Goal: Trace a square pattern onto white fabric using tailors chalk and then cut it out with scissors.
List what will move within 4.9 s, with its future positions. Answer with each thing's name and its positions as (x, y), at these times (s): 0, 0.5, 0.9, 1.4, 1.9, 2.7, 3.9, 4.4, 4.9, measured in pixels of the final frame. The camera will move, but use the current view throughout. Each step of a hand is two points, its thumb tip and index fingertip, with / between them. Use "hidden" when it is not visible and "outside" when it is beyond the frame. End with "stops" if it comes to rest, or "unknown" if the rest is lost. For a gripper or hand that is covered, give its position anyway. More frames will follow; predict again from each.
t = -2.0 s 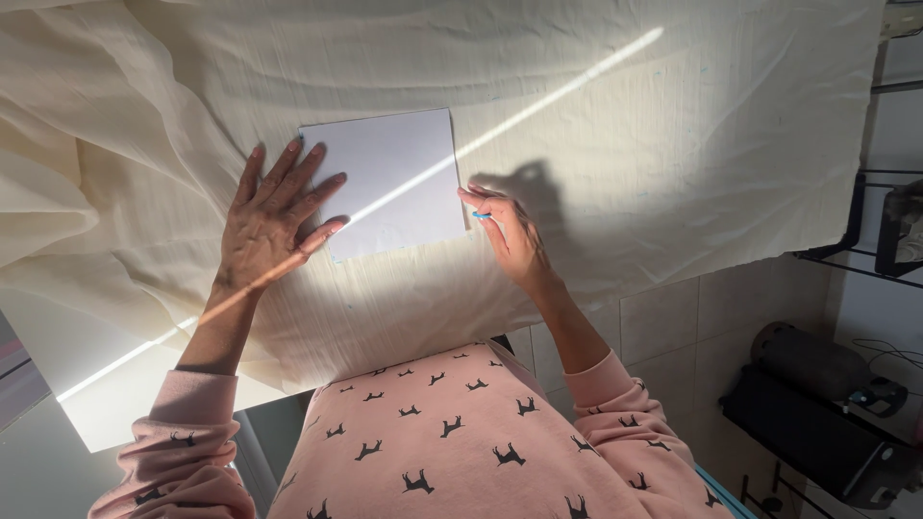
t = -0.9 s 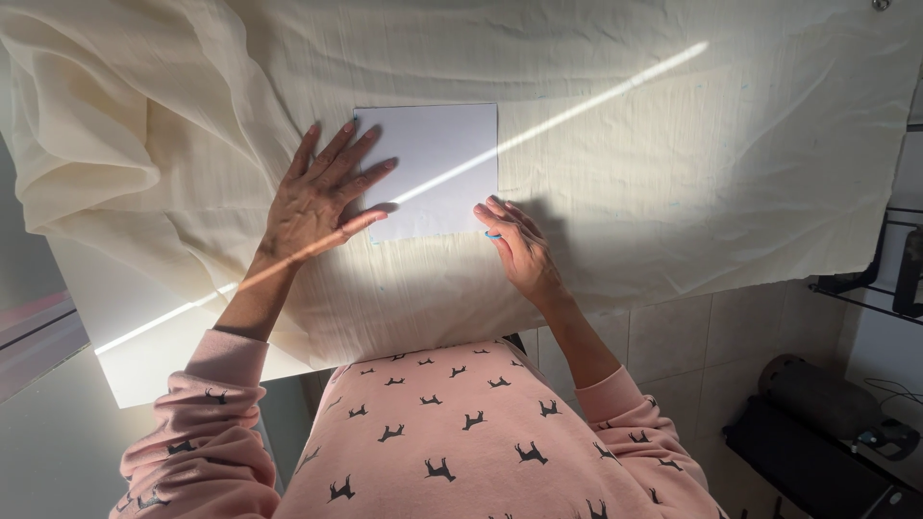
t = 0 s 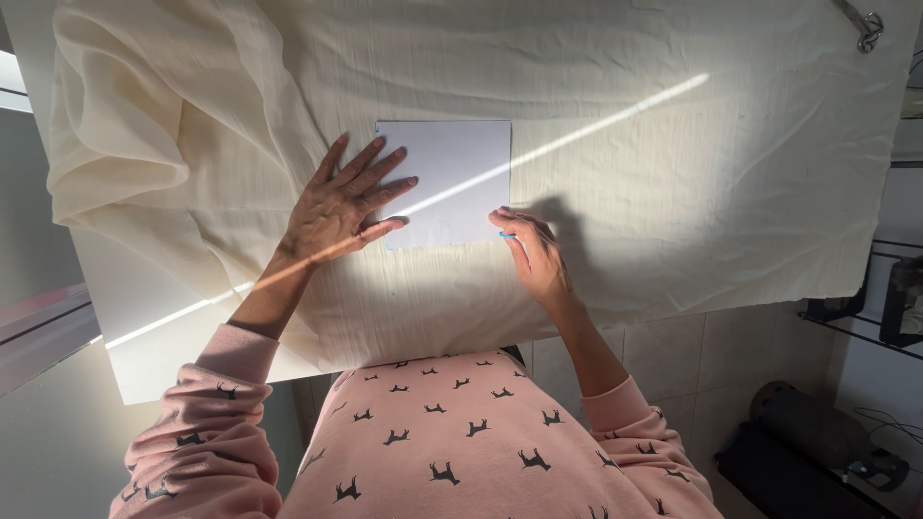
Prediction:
blue tailor's chalk: (508, 235) (372, 119) (366, 116) (379, 114) (380, 118) (391, 118) (449, 121) (478, 117) (477, 125)
left hand: (406, 223)/(418, 182) (401, 224)/(410, 181) (400, 225)/(404, 185) (398, 225)/(402, 186) (402, 228)/(400, 190) (404, 227)/(405, 188) (420, 218)/(432, 163) (410, 192)/(421, 159) (380, 125)/(373, 119)
right hand: (504, 232)/(504, 231) (375, 121)/(368, 111) (371, 118)/(362, 113) (381, 116)/(373, 109) (380, 121)/(375, 112) (396, 122)/(393, 114) (454, 119)/(449, 115) (480, 121)/(480, 115) (478, 124)/(479, 120)

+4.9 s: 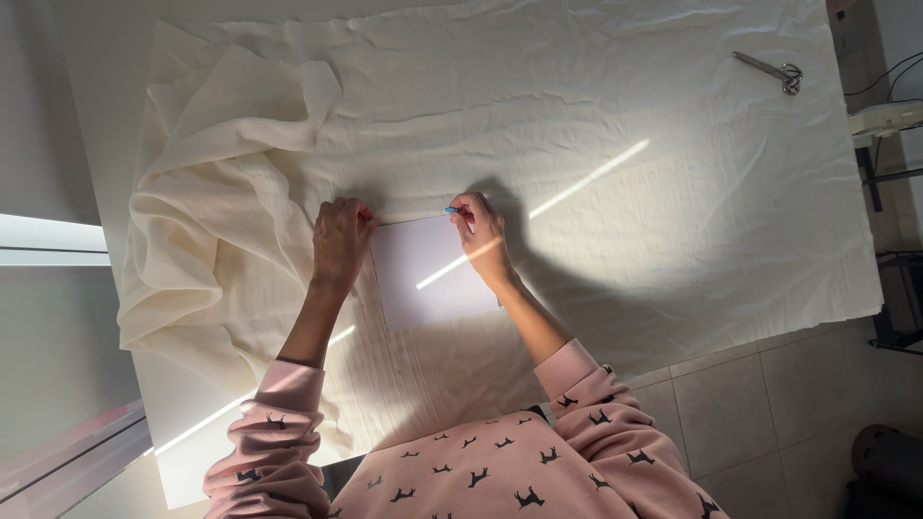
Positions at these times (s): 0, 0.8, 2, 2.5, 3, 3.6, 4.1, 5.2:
white paper square: (434, 270) (434, 270) (434, 270) (434, 270) (426, 248) (532, 59) stops
blue tailor's chalk: (453, 211) hidden hidden hidden hidden hidden (651, 72) (651, 72)
metal scissors: (772, 72) (772, 72) (772, 72) (772, 72) (772, 72) (772, 72) (757, 54) (764, 270)
left hand: (375, 224)/(368, 221) (575, 399)/(582, 404) outside/(641, 517) (421, 332)/(407, 296) (417, 311)/(396, 271) (481, 293)/(443, 263) (440, 366)/(401, 352) (322, 298)/(293, 272)
right hand: (453, 210)/(453, 206) (550, 365)/(530, 379) outside (611, 387)/(598, 376) (472, 272)/(490, 285) (608, 63)/(617, 61) (768, 64)/(774, 56) (770, 294)/(766, 287)

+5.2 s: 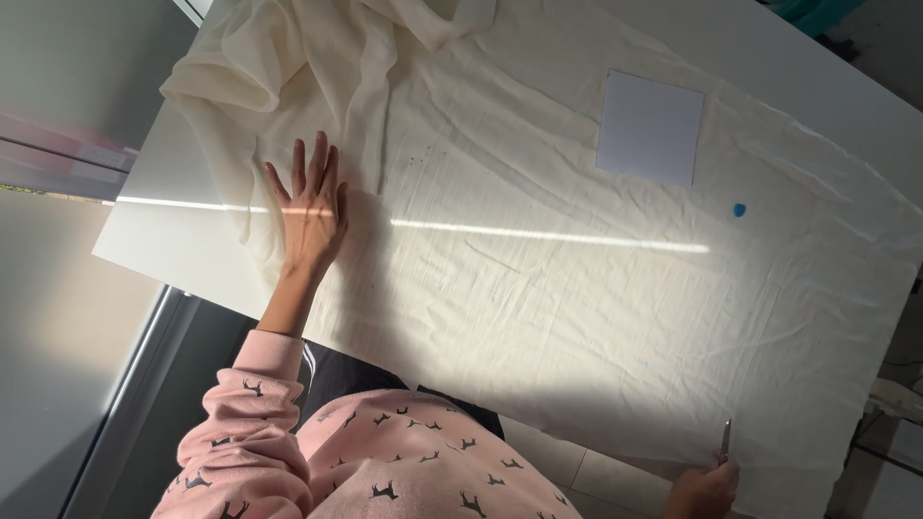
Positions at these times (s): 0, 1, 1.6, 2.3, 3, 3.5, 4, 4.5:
metal scissors: (725, 444) (306, 415) (312, 394) (322, 374) (329, 364) (332, 351) (335, 337) (342, 328)
left hand: (339, 189)/(331, 149) (316, 341)/(310, 337) (326, 344)/(322, 338) (321, 341)/(315, 338) (317, 343)/(311, 340) (312, 344)/(310, 341) stops
right hand: (717, 468)/(717, 460) (281, 417)/(286, 424) (289, 394)/(293, 402) (292, 380)/(294, 402) (299, 369)/(301, 390) (300, 353)/(302, 381) (308, 340)/(307, 367) (317, 327)/(319, 356)

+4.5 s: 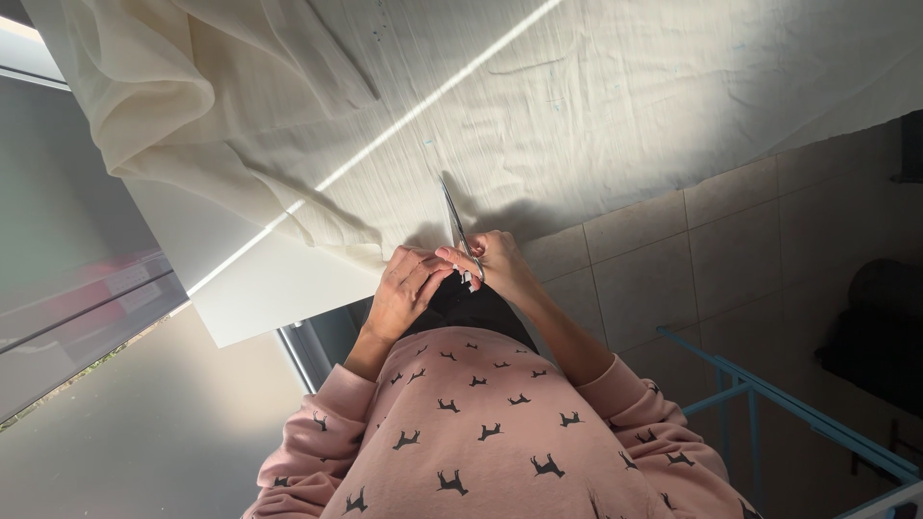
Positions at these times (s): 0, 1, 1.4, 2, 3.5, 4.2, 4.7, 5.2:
metal scissors: (460, 238) (452, 211) (447, 194) (444, 196) (426, 141) (415, 111) (409, 96) (403, 82)
left hand: (449, 269)/(449, 266) (448, 270)/(449, 268) (448, 271)/(448, 269) (388, 135)/(369, 85) (417, 178)/(372, 128) stops
right hand: (443, 253)/(464, 273) (431, 226)/(455, 247) (426, 214)/(449, 237) (424, 216)/(446, 237) (404, 169)/(432, 183) (402, 140)/(429, 151) (391, 114)/(411, 139) (386, 96)/(407, 119)

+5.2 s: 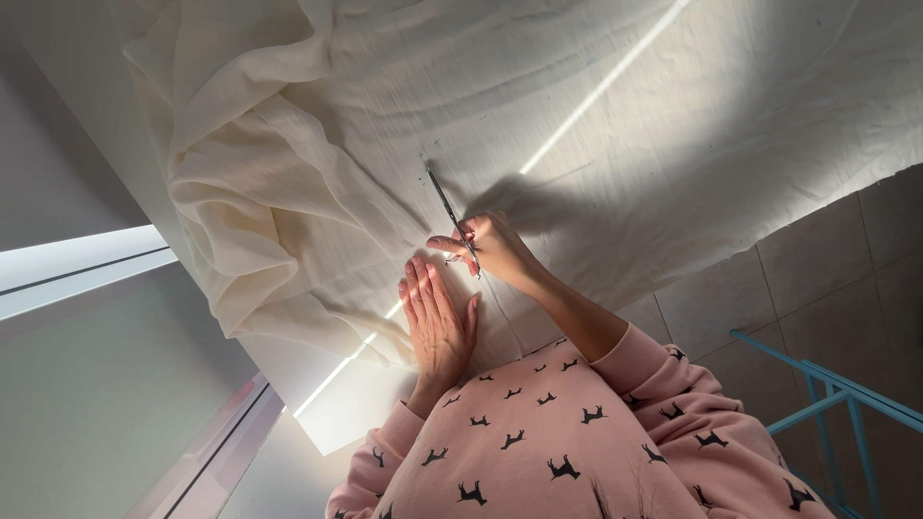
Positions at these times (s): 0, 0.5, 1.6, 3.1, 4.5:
metal scissors: (456, 226) (451, 213) (494, 222) outside outside
right hand: (442, 241)/(463, 257) (429, 229)/(454, 244) (483, 255)/(512, 255) outside outside

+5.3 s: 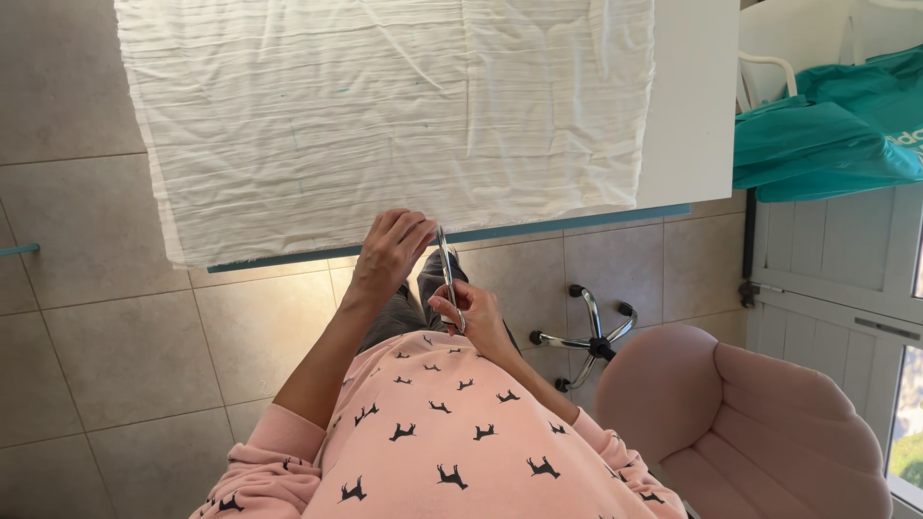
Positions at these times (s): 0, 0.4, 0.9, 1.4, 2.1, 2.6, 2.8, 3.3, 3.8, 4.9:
metal scissors: (448, 280) (445, 267) (446, 267) (446, 260) (445, 242) (442, 234) (442, 230) (441, 218) (439, 204) (436, 178)
left hand: (432, 228)/(432, 224) (434, 225)/(431, 223) (436, 218)/(434, 218) (437, 224)/(435, 226) (434, 232)/(434, 227) (430, 235)/(434, 231) (426, 239)/(432, 235) (417, 246)/(433, 236) stops
right hand: (429, 300)/(436, 300) (423, 283)/(433, 293) (424, 285)/(434, 299) (424, 277)/(434, 294) (420, 253)/(431, 276) (419, 245)/(430, 269) (419, 242)/(430, 269) (416, 230)/(429, 256) (413, 217)/(426, 242) (408, 187)/(424, 214)

